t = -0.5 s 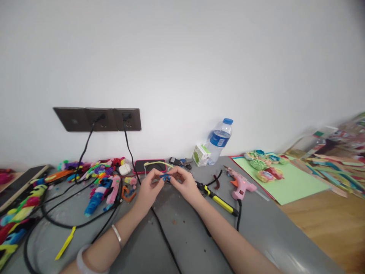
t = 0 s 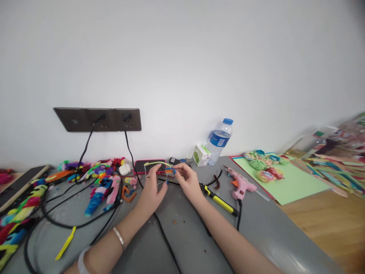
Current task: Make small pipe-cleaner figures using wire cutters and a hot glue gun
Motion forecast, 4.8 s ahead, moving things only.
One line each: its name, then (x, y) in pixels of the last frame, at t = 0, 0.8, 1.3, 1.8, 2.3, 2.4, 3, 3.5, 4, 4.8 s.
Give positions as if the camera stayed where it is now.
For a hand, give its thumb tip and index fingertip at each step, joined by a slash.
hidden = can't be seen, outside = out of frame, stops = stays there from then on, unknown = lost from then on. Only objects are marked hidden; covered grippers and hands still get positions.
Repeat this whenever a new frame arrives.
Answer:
multicolored pipe-cleaner figure with yellow tail: (170, 171) (170, 169) (168, 174) (170, 171) (166, 174) (166, 174) (167, 176) (167, 175) (167, 177) (168, 180)
left hand: (163, 181)/(163, 166) (164, 183)/(159, 168) (167, 185)/(165, 168) (167, 183)/(168, 175) (162, 178)/(163, 173) (161, 177)/(163, 173) (163, 179)/(164, 179) (163, 178)/(164, 179) (165, 180)/(163, 182) (166, 182)/(170, 187)
right hand: (174, 171)/(172, 170) (175, 171)/(173, 165) (171, 174)/(171, 171) (177, 170)/(174, 167) (170, 175)/(168, 172) (170, 176)/(168, 172) (168, 178)/(168, 177) (167, 177)/(167, 176) (167, 177)/(168, 180) (168, 180)/(169, 180)

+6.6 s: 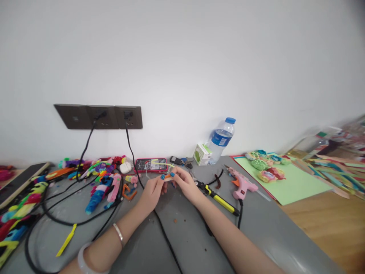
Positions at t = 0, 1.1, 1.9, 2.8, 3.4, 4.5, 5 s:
multicolored pipe-cleaner figure with yellow tail: (168, 177) (168, 175) (169, 176) (159, 167) (161, 168) (164, 171) (164, 171)
pink hot glue gun: (244, 183) (244, 183) (244, 183) (244, 183) (242, 182) (216, 150) (191, 166)
left hand: (164, 176)/(164, 190) (166, 179)/(167, 175) (165, 179)/(167, 176) (159, 170)/(156, 166) (160, 172)/(158, 166) (162, 175)/(161, 169) (162, 174)/(161, 169)
right hand: (171, 172)/(173, 179) (171, 174)/(171, 173) (173, 172)/(171, 173) (222, 162)/(226, 170) (236, 190)/(245, 197) (212, 165)/(215, 173) (194, 184)/(187, 183)

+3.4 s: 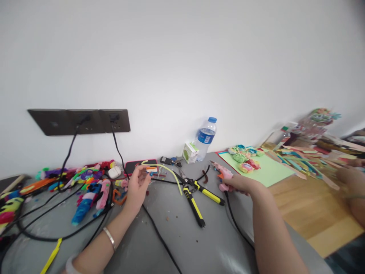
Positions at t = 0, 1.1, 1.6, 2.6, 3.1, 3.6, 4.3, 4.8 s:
pink hot glue gun: (225, 175) (200, 148) (179, 165) (178, 166) (178, 166) (180, 166) (181, 169) (217, 148)
right hand: (221, 183)/(229, 188) (198, 162)/(201, 169) (183, 182)/(177, 182) (182, 184)/(183, 185) (182, 183)/(180, 184) (184, 184)/(184, 184) (189, 187)/(193, 188) (215, 163)/(212, 168)

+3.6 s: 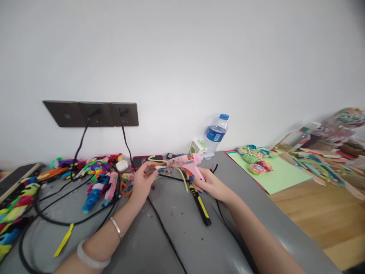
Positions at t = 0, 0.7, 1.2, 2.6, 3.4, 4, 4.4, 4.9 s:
multicolored pipe-cleaner figure with yellow tail: (160, 167) (160, 167) (160, 166) (163, 170) (165, 171) (168, 173) (171, 176) (174, 181)
pink hot glue gun: (189, 163) (189, 166) (229, 145) (236, 174) (240, 171) (231, 175) (235, 175) (235, 175)
left hand: (158, 170)/(156, 165) (158, 171)/(156, 166) (159, 171)/(156, 165) (161, 174)/(160, 170) (163, 174)/(160, 171) (165, 176)/(163, 173) (168, 180)/(168, 177) (172, 184)/(171, 181)
right hand: (191, 181)/(192, 181) (196, 184)/(200, 185) (225, 162)/(221, 166) (233, 177)/(245, 188) (238, 177)/(248, 187) (226, 167)/(236, 182) (181, 183)/(181, 173) (177, 185)/(178, 179)

